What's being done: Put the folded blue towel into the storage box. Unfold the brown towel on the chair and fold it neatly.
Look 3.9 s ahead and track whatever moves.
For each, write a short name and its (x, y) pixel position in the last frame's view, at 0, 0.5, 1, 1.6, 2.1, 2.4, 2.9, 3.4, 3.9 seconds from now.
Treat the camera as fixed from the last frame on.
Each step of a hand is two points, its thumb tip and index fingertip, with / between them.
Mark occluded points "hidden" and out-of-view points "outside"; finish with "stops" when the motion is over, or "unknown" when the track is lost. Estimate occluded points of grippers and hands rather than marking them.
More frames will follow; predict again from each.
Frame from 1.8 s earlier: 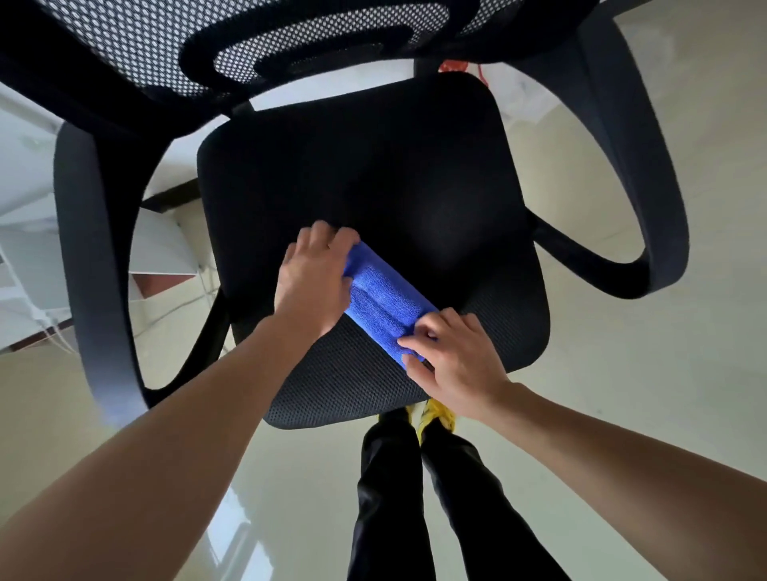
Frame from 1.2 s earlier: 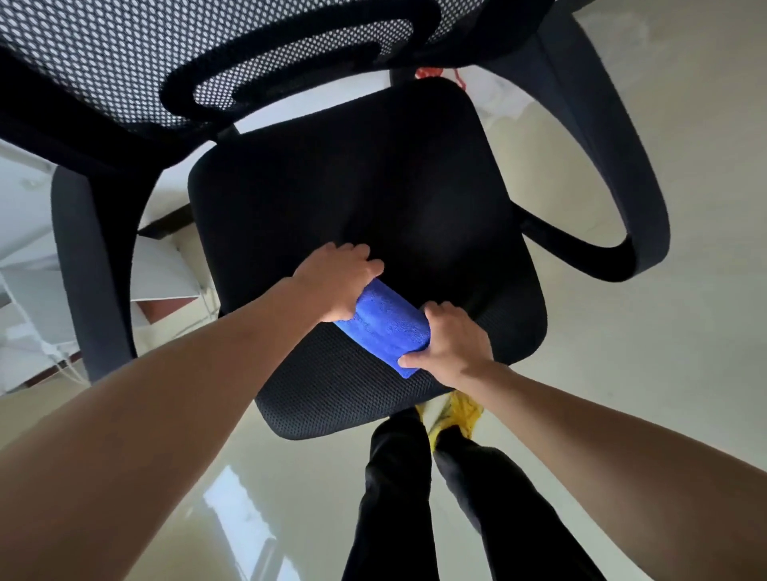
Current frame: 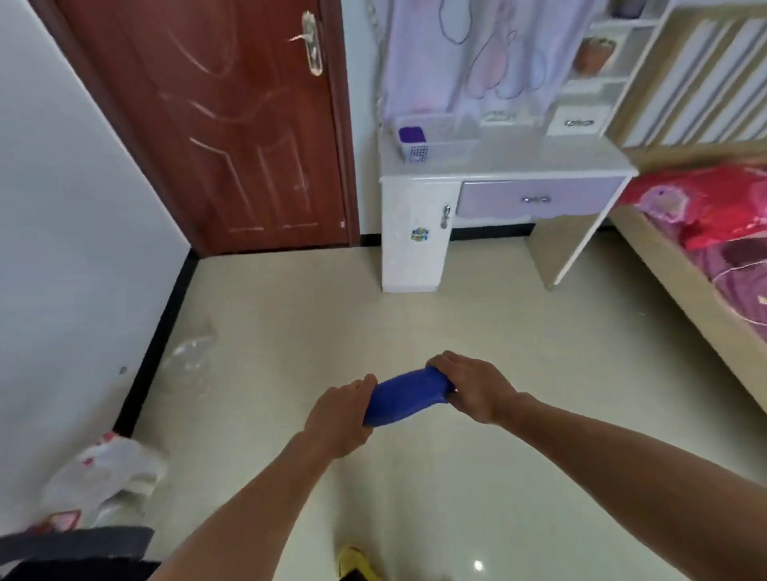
blue towel: (407, 395) (463, 219) (486, 131) (460, 92) (445, 119) (442, 125) (440, 130) (446, 119) hidden
left hand: (369, 417)/(373, 393) (428, 231)/(432, 220) (458, 148)/(460, 140) (448, 115)/(445, 108) (442, 135)/(434, 133) (437, 139)/(432, 138) (436, 144)/(427, 142) (417, 136)/(409, 139) (450, 246)/(437, 256)
right hand: (448, 395)/(431, 374) (493, 228)/(485, 215) (510, 138)/(502, 129) (468, 85)/(464, 81) (443, 116)/(436, 118) (436, 126)/(433, 129) (448, 143)/(436, 138) (419, 110)/(413, 115) (412, 205)/(404, 218)

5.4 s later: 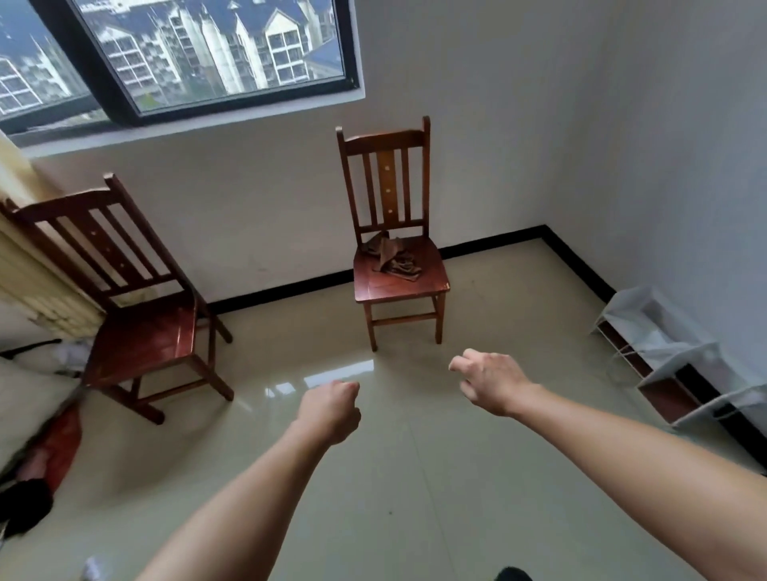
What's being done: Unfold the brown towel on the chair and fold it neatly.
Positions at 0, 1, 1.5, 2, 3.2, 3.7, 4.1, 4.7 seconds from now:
brown towel: (392, 256) (392, 256) (392, 256) (389, 256) (389, 271) (384, 271) (383, 269) (392, 259)
left hand: (351, 403)/(349, 396) (366, 226)/(363, 227) (379, 248)/(377, 251) (381, 257)/(387, 264) (366, 259)/(369, 258) (358, 254)/(361, 259) (356, 253)/(357, 256) (354, 244)/(356, 249)
right hand: (462, 376)/(453, 367) (418, 214)/(416, 215) (415, 234)/(414, 235) (401, 249)/(400, 248) (414, 263)/(416, 267) (402, 259)/(402, 262) (392, 262)/(391, 259) (429, 239)/(430, 242)

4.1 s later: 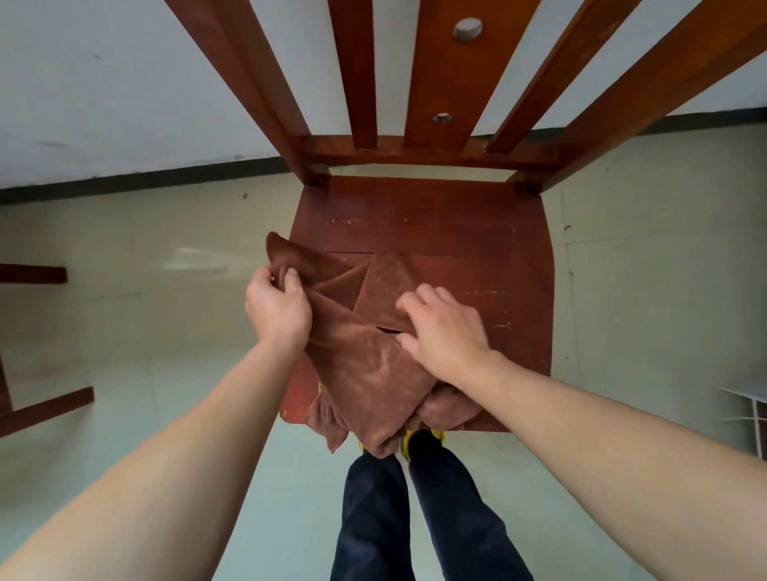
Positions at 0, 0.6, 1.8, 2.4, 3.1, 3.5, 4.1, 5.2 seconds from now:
brown towel: (368, 341) (405, 317) (411, 308) (411, 325) (410, 326) (415, 323) (415, 323) (421, 297)
left hand: (285, 271)/(287, 276) (276, 241)/(284, 249) (357, 294)/(330, 311) (317, 347)/(308, 357) (313, 217)/(303, 218) (358, 233)/(356, 228) (348, 304)/(354, 307) (292, 282)/(284, 290)
right hand: (401, 330)/(402, 303) (549, 253)/(544, 257) (499, 313)/(511, 326) (503, 383)/(517, 381) (509, 226)/(519, 223) (475, 226)/(476, 214) (462, 291)/(455, 286) (530, 292)/(540, 281)

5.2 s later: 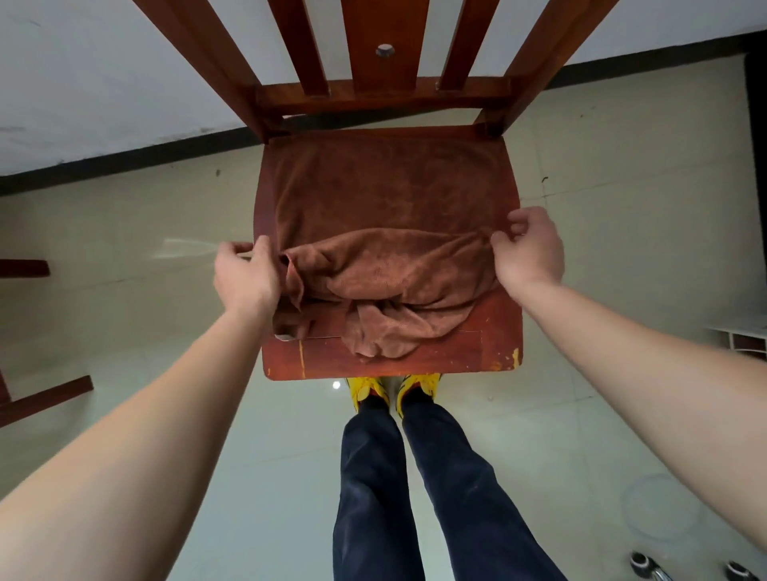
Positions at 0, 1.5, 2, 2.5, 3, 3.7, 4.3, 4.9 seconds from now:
brown towel: (388, 246) (392, 267) (391, 263) (393, 262) (393, 294) (394, 431) (384, 500) (396, 510)
left hand: (258, 239)/(253, 249) (288, 234)/(274, 233) (266, 215)/(254, 226) (326, 369)/(301, 387) (312, 405)/(291, 424) (316, 561)/outside outside outside
right hand: (494, 231)/(504, 220) (483, 221)/(487, 213) (472, 206)/(480, 169) (513, 384)/(514, 370) (486, 383)/(492, 387) (487, 573)/(494, 556) outside outside

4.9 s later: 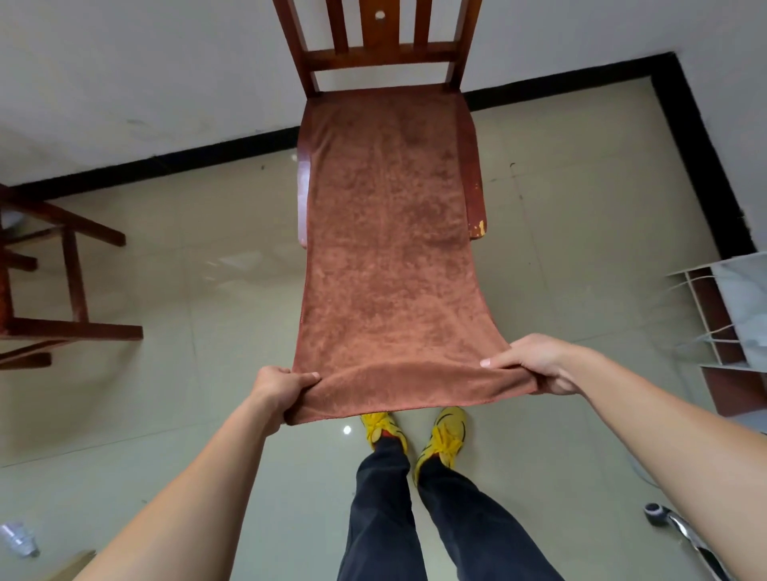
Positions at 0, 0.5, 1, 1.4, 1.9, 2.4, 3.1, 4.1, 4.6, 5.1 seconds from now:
brown towel: (391, 258) (392, 267) (389, 200) (375, 158) (380, 161) (384, 175) (384, 175) (381, 173) (381, 153) (377, 150)
left hand: (322, 378)/(312, 385) (318, 393)/(309, 398) (303, 251)/(299, 264) (293, 174)/(297, 163) (303, 112)/(303, 124) (306, 115)/(311, 113) (318, 103)/(308, 116) (321, 236)/(309, 235) (304, 153)/(298, 155) (305, 183)/(299, 178)
right hand: (479, 371)/(483, 371) (488, 383)/(495, 379) (508, 221)/(515, 233) (487, 171)/(483, 146) (462, 111)/(464, 116) (445, 100)/(443, 105) (442, 103)/(456, 109) (456, 222)/(463, 220) (455, 143)/(456, 141) (457, 174)/(458, 171)

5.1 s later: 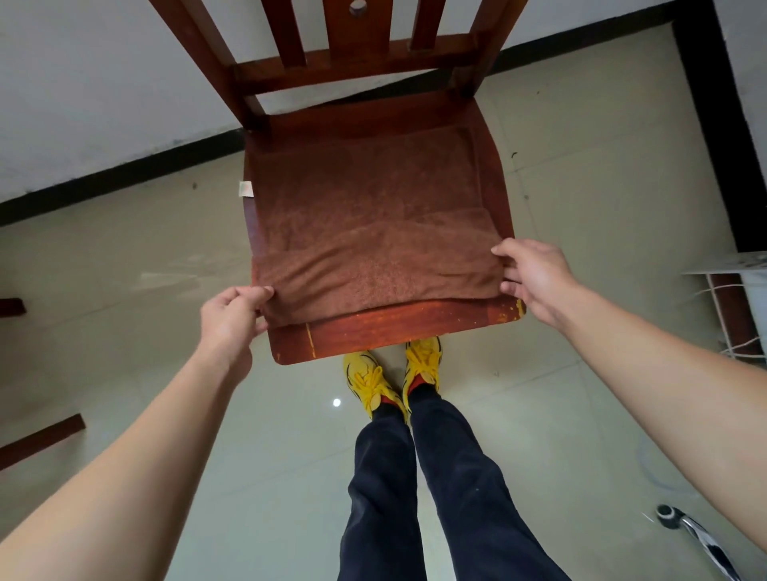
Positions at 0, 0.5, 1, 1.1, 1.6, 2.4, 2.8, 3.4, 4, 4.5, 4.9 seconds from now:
brown towel: (374, 230) (384, 263) (381, 254) (380, 256) (383, 255) (385, 250) (382, 247) (383, 247) (378, 249) (378, 250) (388, 275)
left hand: (270, 291)/(261, 295) (301, 362)/(296, 374) (312, 370)/(304, 379) (307, 371)/(304, 381) (288, 368)/(287, 371) (295, 196)/(289, 180) (267, 174)/(259, 171) (284, 191)/(270, 173) (302, 348)/(283, 366) (327, 353)/(313, 352) (320, 398)/(321, 394)
right hand: (492, 253)/(494, 249) (501, 310)/(504, 318) (489, 327)/(494, 316) (489, 330)/(493, 325) (514, 319)/(521, 324) (457, 149)/(472, 133) (463, 127)/(471, 122) (468, 147)/(473, 137) (506, 314)/(506, 321) (479, 337)/(483, 326) (498, 356)/(505, 349)

